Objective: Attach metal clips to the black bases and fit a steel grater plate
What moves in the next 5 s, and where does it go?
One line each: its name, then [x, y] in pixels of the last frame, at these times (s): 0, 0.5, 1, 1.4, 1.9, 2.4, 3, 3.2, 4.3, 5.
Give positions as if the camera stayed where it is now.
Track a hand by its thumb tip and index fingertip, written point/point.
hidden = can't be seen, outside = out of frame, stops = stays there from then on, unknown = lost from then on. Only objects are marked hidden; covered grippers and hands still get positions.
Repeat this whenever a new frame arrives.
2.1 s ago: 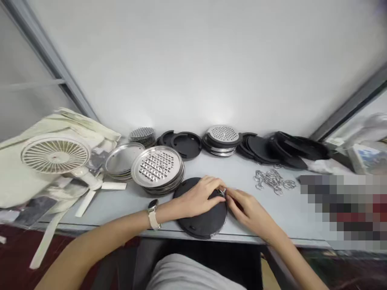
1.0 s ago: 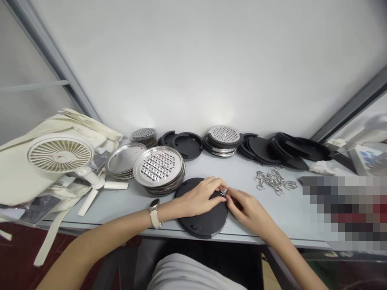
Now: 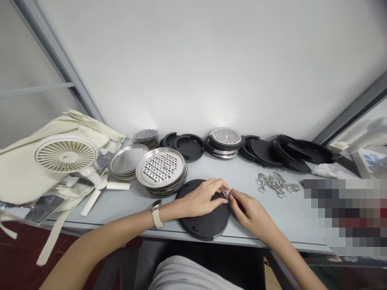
left hand: [226, 201]/[232, 193] [226, 202]/[232, 193] [227, 201]/[232, 194] [227, 201]/[232, 193] [227, 201]/[233, 194] [227, 201]/[232, 194] [227, 200]/[230, 195] [227, 201]/[227, 194] stops

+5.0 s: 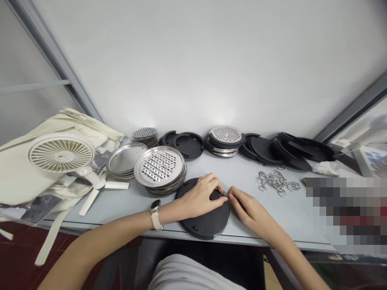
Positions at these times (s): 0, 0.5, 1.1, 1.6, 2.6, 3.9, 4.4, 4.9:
left hand: [227, 200]/[225, 194] [228, 200]/[226, 196] [227, 200]/[228, 195] [228, 200]/[228, 193] [228, 200]/[229, 193] [228, 200]/[228, 194] [226, 199]/[227, 194] [223, 191]/[226, 193]

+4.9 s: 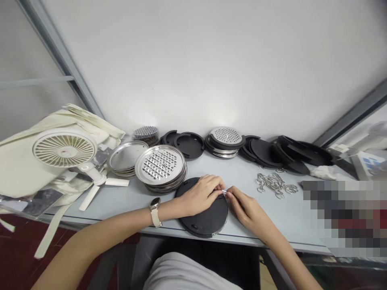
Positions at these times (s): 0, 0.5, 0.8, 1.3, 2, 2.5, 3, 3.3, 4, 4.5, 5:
left hand: [222, 191]/[225, 193] [219, 188]/[222, 192] [219, 190]/[227, 193] [223, 191]/[224, 192] [227, 201]/[228, 194] stops
right hand: [228, 195]/[229, 203] [229, 195]/[227, 200] [229, 198]/[226, 196] [229, 198]/[226, 198] [229, 200]/[232, 203] [229, 197]/[229, 201] [229, 197]/[225, 193] [230, 197]/[226, 195] [229, 196]/[226, 194] [230, 195]/[226, 192] [229, 197]/[233, 205]

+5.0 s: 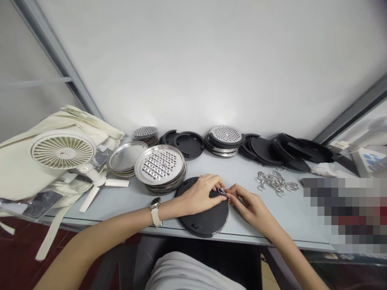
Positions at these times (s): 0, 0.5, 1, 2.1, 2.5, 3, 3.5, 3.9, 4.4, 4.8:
right hand: [229, 196]/[233, 204] [228, 196]/[231, 203] [229, 194]/[230, 201] [229, 196]/[226, 200] [228, 195]/[232, 204] stops

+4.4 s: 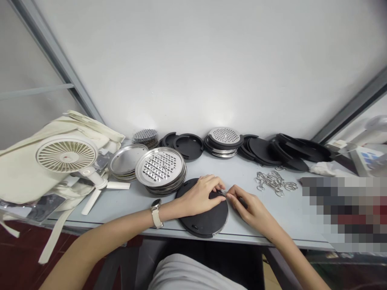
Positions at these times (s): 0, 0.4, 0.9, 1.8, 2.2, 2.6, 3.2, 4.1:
right hand: [229, 195]/[232, 204] [228, 195]/[232, 205] [228, 197]/[229, 202] [228, 195]/[230, 200] [228, 195]/[229, 197] [230, 195]/[228, 190] [228, 196]/[226, 198] [228, 197]/[231, 206]

